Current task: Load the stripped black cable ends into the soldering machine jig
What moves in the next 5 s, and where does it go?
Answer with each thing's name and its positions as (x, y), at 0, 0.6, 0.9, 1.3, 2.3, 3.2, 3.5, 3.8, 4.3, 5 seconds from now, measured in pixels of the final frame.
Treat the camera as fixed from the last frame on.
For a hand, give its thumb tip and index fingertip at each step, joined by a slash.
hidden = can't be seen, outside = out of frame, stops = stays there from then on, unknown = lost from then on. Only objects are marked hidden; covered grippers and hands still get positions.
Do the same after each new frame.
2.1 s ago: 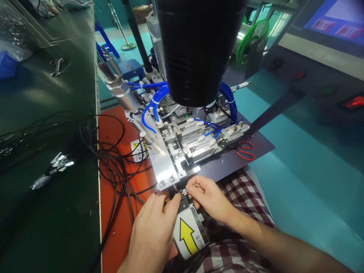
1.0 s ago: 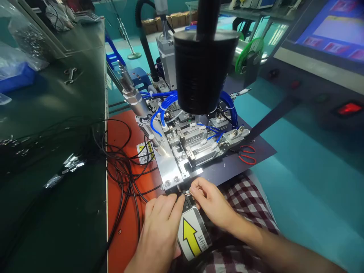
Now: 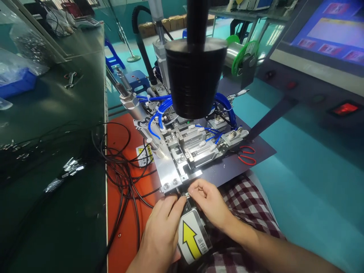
black cable with stripped end: (146, 203) (147, 204) (148, 203) (147, 202) (148, 209) (133, 218) (134, 218) (135, 218) (134, 213) (143, 192)
left hand: (173, 213)/(185, 198) (172, 219)/(187, 197) (172, 218)/(186, 197) (174, 216)/(186, 197) (134, 217)/(147, 205) (146, 244)/(159, 214) (149, 244)/(159, 215) (152, 243)/(160, 214) (146, 234)/(157, 205) (112, 247)/(116, 234)
right hand: (189, 188)/(192, 196) (188, 185)/(192, 197) (186, 187)/(191, 197) (189, 182)/(192, 194) (187, 190)/(193, 199) (186, 190)/(193, 199) (187, 188)/(192, 198) (206, 185)/(202, 193) (208, 195)/(211, 204) (224, 203)/(229, 214)

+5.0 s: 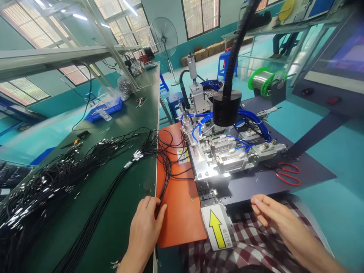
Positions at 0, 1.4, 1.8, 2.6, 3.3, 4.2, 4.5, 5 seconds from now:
black cable with stripped end: (160, 200) (180, 200) (184, 194) (181, 194) (181, 196) (179, 196) (180, 193) (176, 198)
left hand: (164, 203)/(166, 198) (215, 220)/(218, 214) (221, 206)/(223, 213) (221, 202)/(224, 208) (217, 199)/(221, 215) (221, 205)/(219, 214) (221, 202)/(219, 207) (219, 204)/(216, 211)
right hand: (250, 198)/(256, 212) (218, 214)/(220, 212) (231, 192)/(228, 197) (225, 189)/(225, 198) (222, 190)/(224, 199) (220, 193)/(225, 204) (219, 192)/(225, 204) (219, 200)/(223, 197)

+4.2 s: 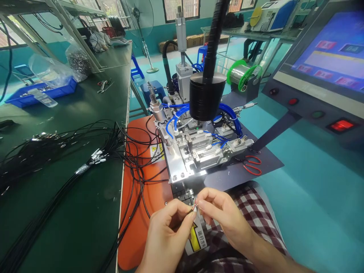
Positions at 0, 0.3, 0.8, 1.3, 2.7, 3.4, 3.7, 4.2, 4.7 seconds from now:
left hand: (197, 212)/(194, 222) (197, 210)/(194, 215) (194, 211)/(191, 219) (197, 209)/(189, 215) (195, 204)/(193, 210) (193, 203)/(189, 208) (192, 200)/(191, 207) (192, 201)/(191, 207) (199, 206)/(195, 210)
right hand: (195, 200)/(200, 210) (194, 200)/(201, 210) (195, 208)/(199, 203) (196, 193)/(198, 199) (201, 206)/(198, 211) (190, 202)/(195, 211) (190, 205)/(197, 213) (193, 206)/(195, 216) (196, 203)/(199, 208)

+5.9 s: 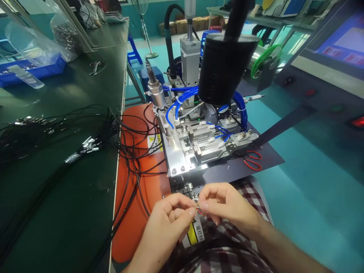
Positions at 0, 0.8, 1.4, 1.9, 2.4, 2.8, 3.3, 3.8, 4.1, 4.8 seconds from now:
black cable with stripped end: (144, 206) (150, 197) (148, 204) (146, 205) (146, 203) (145, 204) stops
left hand: (200, 207)/(195, 213) (201, 211)/(197, 220) (209, 214)/(199, 219) (197, 201)/(192, 209) (195, 198)/(190, 207) (193, 201)/(188, 208) (195, 201)/(190, 207) stops
right hand: (198, 206)/(202, 210) (200, 206)/(204, 212) (201, 210)/(204, 215) (199, 201)/(201, 204) (194, 202)/(199, 209) (194, 207)/(196, 213) (194, 200)/(199, 205) (196, 201)/(201, 209) (195, 196)/(199, 203) (195, 195)/(197, 203)

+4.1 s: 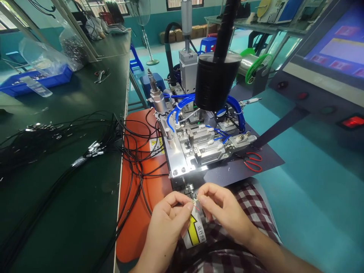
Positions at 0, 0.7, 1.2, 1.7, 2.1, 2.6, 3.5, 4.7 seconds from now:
black cable with stripped end: (148, 205) (147, 205) (147, 204) (148, 204) (146, 206) (145, 206) (148, 189) (151, 188)
left hand: (196, 200)/(191, 207) (196, 199)/(190, 207) (193, 197)/(190, 206) (193, 198)/(191, 206) (192, 198)/(189, 207) (193, 200)/(190, 206) (181, 193)/(187, 192) (182, 194)/(190, 191)
right hand: (196, 196)/(199, 203) (196, 195)/(197, 203) (191, 201)/(196, 206) (193, 203)/(197, 210) (194, 197)/(199, 204) (193, 197)/(196, 205) (193, 183)/(196, 190) (193, 181)/(197, 189)

